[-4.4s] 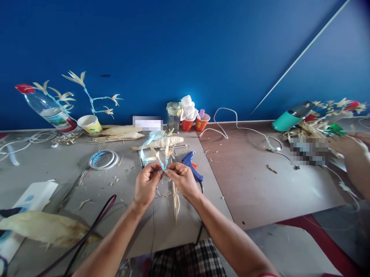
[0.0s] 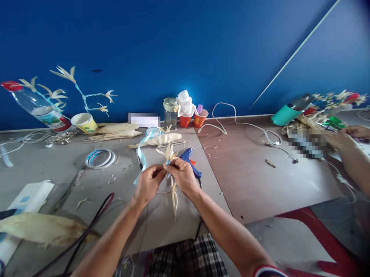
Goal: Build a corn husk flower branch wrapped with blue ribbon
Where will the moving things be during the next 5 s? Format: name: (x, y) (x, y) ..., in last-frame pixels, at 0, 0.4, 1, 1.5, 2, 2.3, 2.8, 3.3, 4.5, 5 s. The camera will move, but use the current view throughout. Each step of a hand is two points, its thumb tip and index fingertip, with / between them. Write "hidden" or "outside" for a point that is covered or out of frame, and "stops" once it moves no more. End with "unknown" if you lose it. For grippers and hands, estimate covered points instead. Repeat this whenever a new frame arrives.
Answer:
corn husk flower branch with blue ribbon: (167, 163) (162, 162) (160, 162) (158, 163) (166, 163) (166, 162) (162, 162) (161, 160) (161, 167) (155, 160)
left hand: (168, 170)/(169, 170) (163, 168)/(164, 168) (162, 166)/(160, 168) (161, 166)/(161, 167) (168, 169)/(167, 171) (167, 167)/(166, 170) (164, 165)/(162, 166) (163, 164)/(162, 165) (163, 168)/(159, 168) (157, 163)/(155, 165)
right hand: (164, 165)/(167, 169) (161, 169)/(160, 163) (164, 173)/(162, 177) (162, 172)/(162, 176) (166, 162)/(167, 164) (169, 159)/(169, 163) (169, 160)/(169, 162) (168, 160)/(170, 163) (163, 173)/(156, 165) (165, 164)/(162, 161)

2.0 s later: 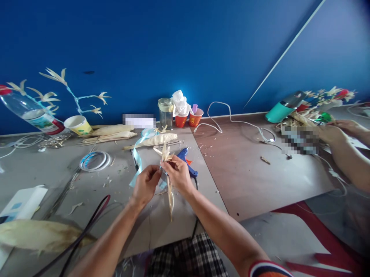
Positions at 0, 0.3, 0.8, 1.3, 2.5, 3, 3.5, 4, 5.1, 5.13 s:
corn husk flower branch with blue ribbon: (162, 164) (161, 163) (157, 163) (156, 161) (156, 168) (151, 161) (157, 163) (155, 162) (143, 160) (143, 160)
left hand: (163, 169)/(163, 172) (162, 168)/(161, 171) (159, 166)/(158, 167) (158, 165)/(157, 166) (158, 169)/(155, 169) (153, 164)/(150, 166) (159, 168)/(156, 167) (157, 167)/(156, 167) (150, 162)/(147, 162) (149, 162)/(146, 162)
right hand: (161, 163)/(163, 165) (164, 160)/(164, 164) (164, 161)/(164, 163) (163, 161)/(165, 163) (158, 174)/(151, 166) (160, 165)/(157, 162) (162, 162)/(160, 168) (160, 163)/(158, 166) (156, 174)/(158, 177) (156, 174)/(159, 177)

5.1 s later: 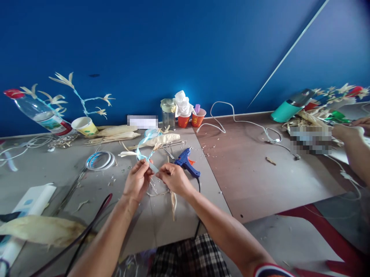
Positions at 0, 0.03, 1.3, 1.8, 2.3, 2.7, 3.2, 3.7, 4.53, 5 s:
corn husk flower branch with blue ribbon: (146, 160) (146, 160) (126, 154) (130, 154) (131, 155) (131, 155) (130, 155) (134, 157) (142, 159) (147, 159)
single corn husk flower on wire: (168, 105) (168, 105) (168, 105) (168, 105) (168, 105) (167, 106) (166, 108) (169, 148) (171, 145) (169, 153)
left hand: (152, 162)/(149, 162) (151, 162)/(148, 162) (129, 157)/(129, 158) (133, 158)/(133, 160) (136, 158)/(136, 159) (136, 158)/(135, 160) (135, 158)/(134, 162) (140, 160)/(137, 163) (146, 162)/(144, 163) (152, 165)/(149, 164)
right hand: (158, 173)/(160, 177) (158, 173)/(161, 177) (164, 163)/(164, 163) (166, 129)/(161, 127) (161, 133)/(157, 132) (161, 130)/(156, 129) (158, 123)/(155, 123) (166, 136)/(169, 139) (168, 149)/(166, 148) (165, 156)/(164, 156)

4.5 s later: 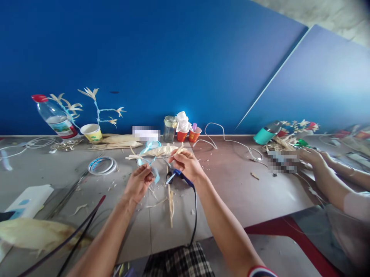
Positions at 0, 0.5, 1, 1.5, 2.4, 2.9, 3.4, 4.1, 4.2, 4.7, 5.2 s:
corn husk flower branch with blue ribbon: (149, 165) (153, 165) (157, 166) (153, 165) (142, 162) (151, 165) (152, 165) (137, 160) (139, 159) (142, 160) (152, 165)
single corn husk flower on wire: (176, 153) (174, 160) (175, 161) (173, 164) (164, 168) (172, 167) (173, 169) (178, 154) (178, 158) (174, 164) (171, 167)
left hand: (153, 167)/(150, 168) (157, 170)/(154, 170) (161, 171)/(157, 172) (158, 167)/(156, 171) (148, 163)/(145, 170) (157, 166)/(153, 171) (157, 167)/(154, 170) (141, 161)/(137, 165) (143, 162)/(139, 165) (146, 163)/(143, 165) (158, 167)/(154, 171)
right hand: (174, 156)/(171, 155) (170, 162)/(168, 163) (171, 162)/(169, 163) (168, 165)/(166, 166) (167, 169)/(166, 163) (159, 173)/(157, 167) (159, 178)/(156, 173) (179, 160)/(178, 153) (177, 162)/(174, 155) (172, 164)/(175, 173) (162, 174)/(161, 165)

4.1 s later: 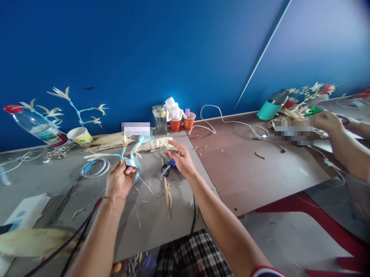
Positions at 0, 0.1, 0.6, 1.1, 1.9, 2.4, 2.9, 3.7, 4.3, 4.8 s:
corn husk flower branch with blue ribbon: (123, 158) (126, 157) (128, 157) (139, 161) (145, 162) (145, 163) (124, 158) stops
single corn husk flower on wire: (166, 145) (168, 150) (163, 156) (158, 160) (166, 163) (166, 162) (152, 169) (149, 161) (149, 159) (142, 166)
left hand: (128, 158)/(125, 163) (130, 159)/(127, 163) (133, 160)/(131, 162) (145, 163)/(143, 167) (150, 164)/(150, 165) (149, 164)/(149, 166) (130, 158)/(127, 166) (134, 160)/(130, 166) (134, 160)/(131, 166) (131, 159)/(130, 166)
right hand: (169, 151)/(167, 144) (168, 154)/(164, 147) (163, 156)/(167, 165) (152, 169)/(150, 159) (150, 168)/(150, 170) (151, 168)/(152, 172) (171, 156)/(165, 156) (168, 151)/(168, 154) (172, 155)/(170, 154) (169, 156)/(170, 152)

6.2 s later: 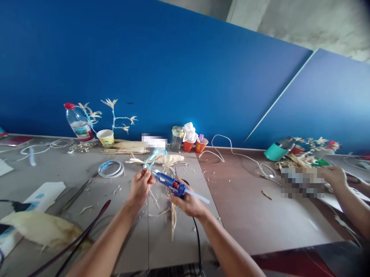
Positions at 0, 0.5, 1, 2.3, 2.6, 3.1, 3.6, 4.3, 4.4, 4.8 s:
blue hot glue gun: (173, 185) (172, 184) (171, 185) (172, 185) (173, 186) (193, 174) (190, 179) (193, 182) stops
right hand: (169, 198)/(171, 191) (168, 195)/(168, 188) (169, 194)/(174, 194) (170, 194)/(176, 194) (170, 195)/(176, 194) (188, 181)/(189, 177) (191, 184)/(193, 180) (160, 175)/(159, 173) (159, 176)/(159, 175) (160, 177)/(162, 182)

